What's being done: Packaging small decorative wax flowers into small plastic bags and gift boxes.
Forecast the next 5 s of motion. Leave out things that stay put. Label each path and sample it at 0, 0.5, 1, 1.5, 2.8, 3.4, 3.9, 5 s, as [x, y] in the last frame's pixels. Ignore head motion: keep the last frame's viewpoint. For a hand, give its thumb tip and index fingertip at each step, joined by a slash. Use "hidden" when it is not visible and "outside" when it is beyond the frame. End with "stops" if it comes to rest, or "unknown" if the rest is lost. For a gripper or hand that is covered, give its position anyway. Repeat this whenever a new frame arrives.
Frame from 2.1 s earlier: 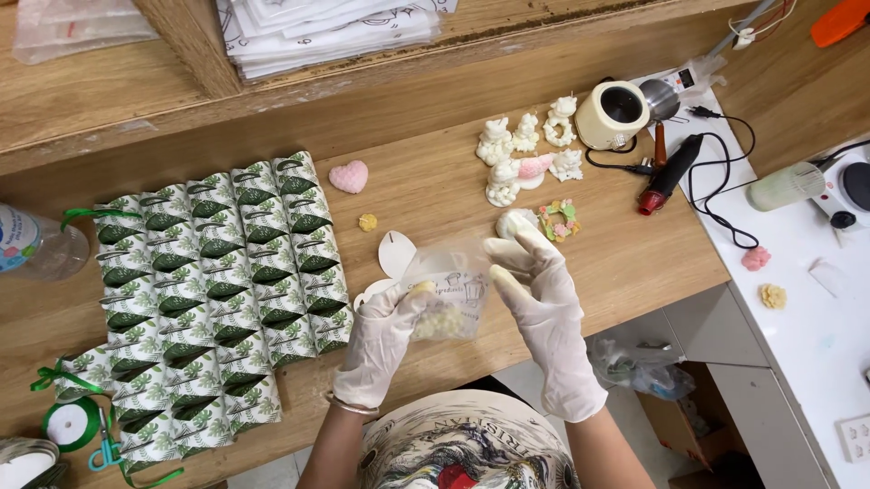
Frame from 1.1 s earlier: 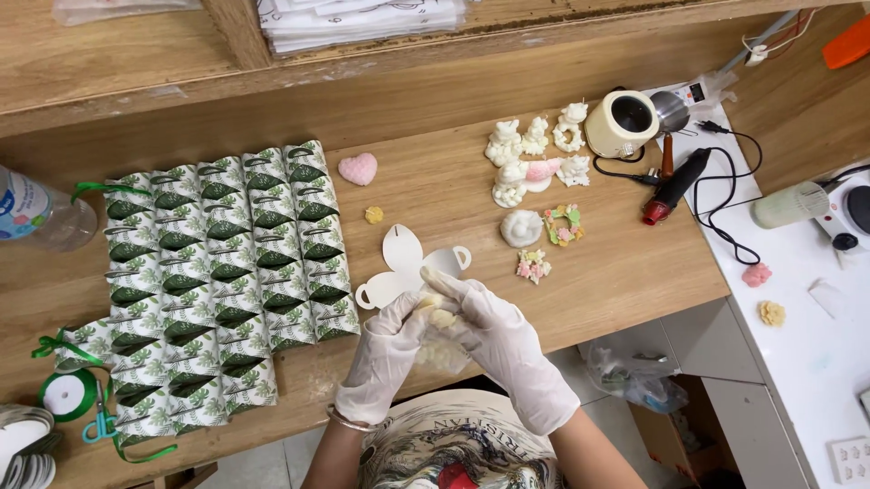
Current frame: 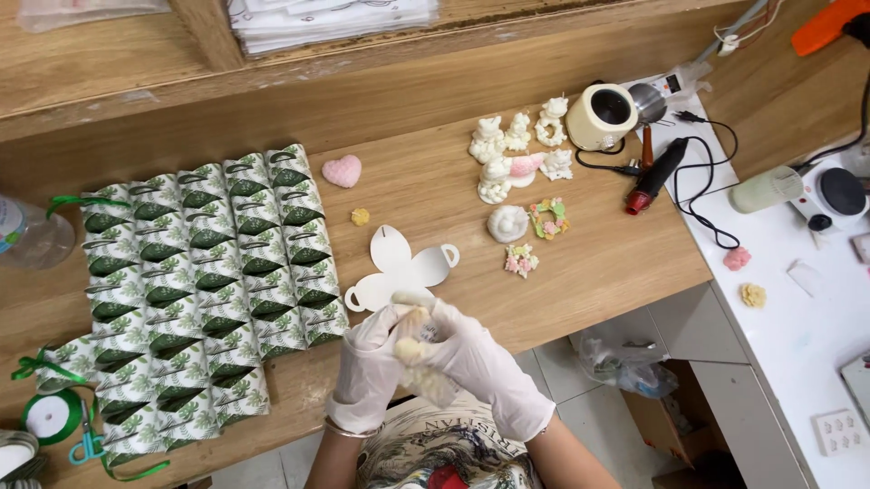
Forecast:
small plastic bag of wax flowers: [426, 361] [437, 341] [441, 343] [440, 347] [445, 341] [432, 341] [416, 322] [431, 337]
left hand: [413, 317]/[413, 307] [398, 309]/[414, 292] [404, 294]/[418, 314] [410, 298]/[425, 309] [419, 321]/[420, 313] [414, 329]/[400, 306] [395, 313]/[384, 304] [397, 293]/[412, 305]
right hand: [405, 346]/[410, 300] [448, 315]/[444, 311] [467, 297]/[455, 305] [452, 304]/[438, 309] [462, 301]/[452, 307] [463, 292]/[463, 296] [465, 304]/[482, 270] [451, 301]/[429, 302]

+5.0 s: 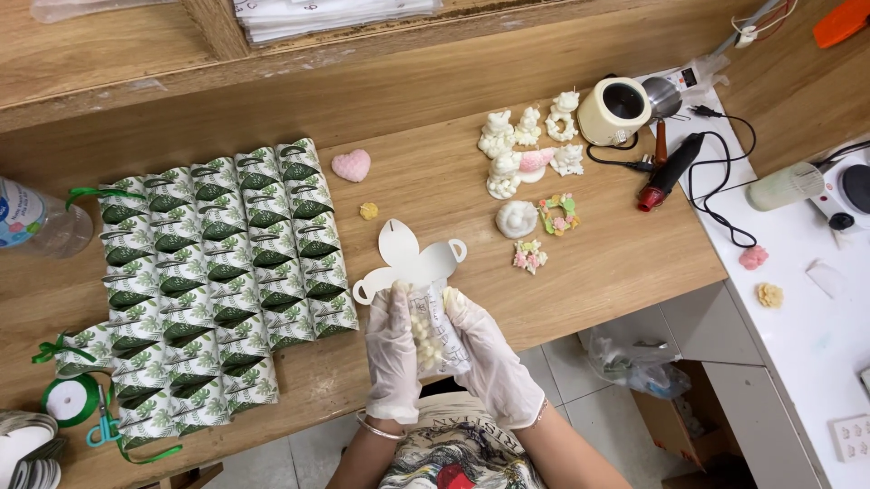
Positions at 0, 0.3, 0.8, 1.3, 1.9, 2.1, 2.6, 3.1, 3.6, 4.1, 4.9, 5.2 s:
small plastic bag of wax flowers: [434, 330] [429, 332] [424, 339] [414, 319] [408, 283] [405, 283] [409, 279] [408, 283] [418, 280] hidden hidden hidden
left hand: [398, 286]/[414, 298] [398, 289]/[413, 311] [402, 300]/[412, 293] [381, 303]/[385, 297] [415, 323]/[395, 316] [415, 315]/[395, 308] [409, 294]/[366, 292] [406, 283]/[381, 278] [408, 280]/[382, 278] [409, 280]/[383, 270] [421, 301]/[375, 274] [430, 320]/[389, 287]
right hand: [452, 294]/[431, 295] [438, 296]/[426, 297] [420, 303]/[421, 279] [419, 339]/[418, 329] [422, 276]/[413, 274] [419, 277]/[418, 272] [401, 255]/[400, 265] [423, 266]/[415, 257] [454, 277]/[461, 267] [418, 289]/[413, 259] [417, 292]/[409, 266] [439, 288]/[424, 270]

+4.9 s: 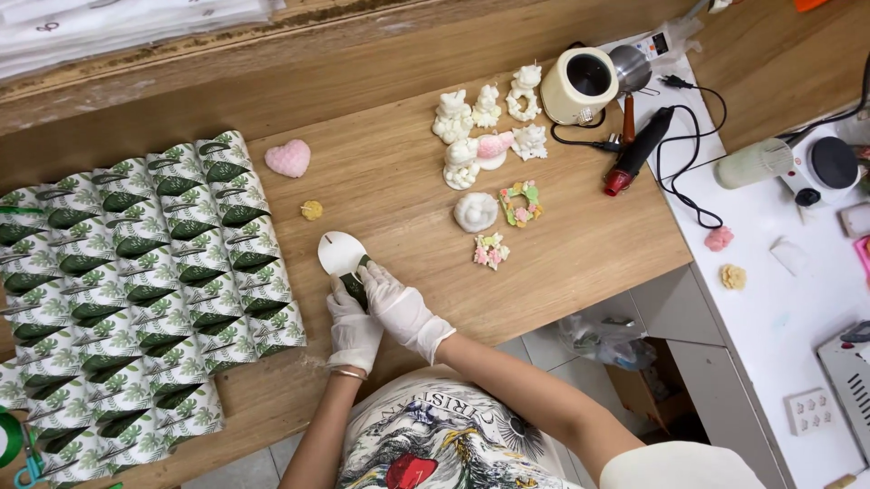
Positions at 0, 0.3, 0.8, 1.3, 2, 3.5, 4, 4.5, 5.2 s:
green and white leaf-print folding gift box: [353, 278] [375, 280] [389, 294] [398, 299] [395, 297] [400, 291] [401, 290] [399, 298] [405, 290]
left hand: [380, 300]/[329, 274] [391, 321]/[345, 287] [352, 306]/[319, 292] [389, 306]/[383, 288] [395, 307]/[386, 292] [391, 304]/[390, 297] [405, 306]/[392, 300] [402, 303]/[389, 304] [400, 306]/[396, 300]
right hand: [374, 294]/[365, 267] [398, 288]/[381, 270] [413, 300]/[391, 282] [411, 306]/[390, 287] [402, 285]/[393, 276] [401, 288]/[398, 286] [404, 288]/[401, 289] [405, 287]/[402, 286] [401, 285]/[401, 293]

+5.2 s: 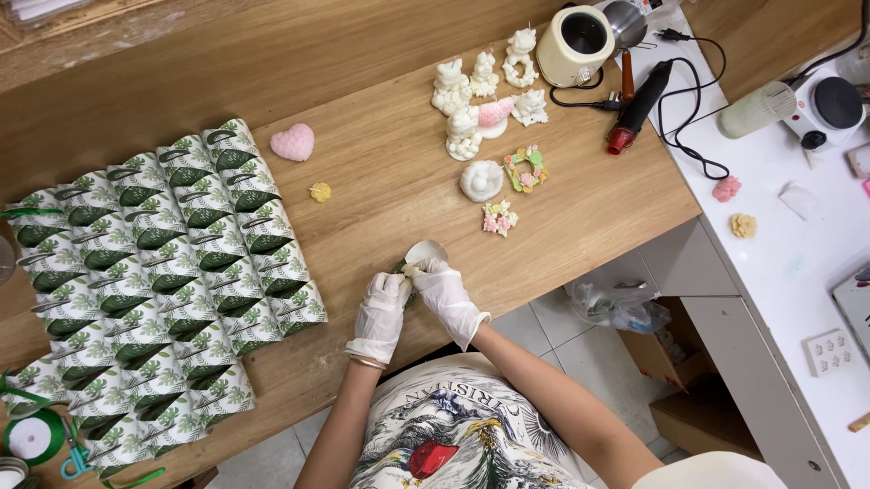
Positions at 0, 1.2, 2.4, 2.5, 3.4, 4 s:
green and white leaf-print folding gift box: [412, 272] [411, 274] [407, 307] [406, 300] [418, 277] [418, 277]
left hand: [409, 288]/[404, 283] [415, 291]/[397, 289] [394, 313]/[389, 304] [397, 314]/[395, 307] [326, 292]/[303, 272] [291, 283]/[308, 258]
right hand: [408, 268]/[408, 276] [411, 274]/[411, 281] [412, 323]/[413, 277] [409, 319]/[405, 273] [395, 309]/[401, 294] [375, 336]/[365, 335]

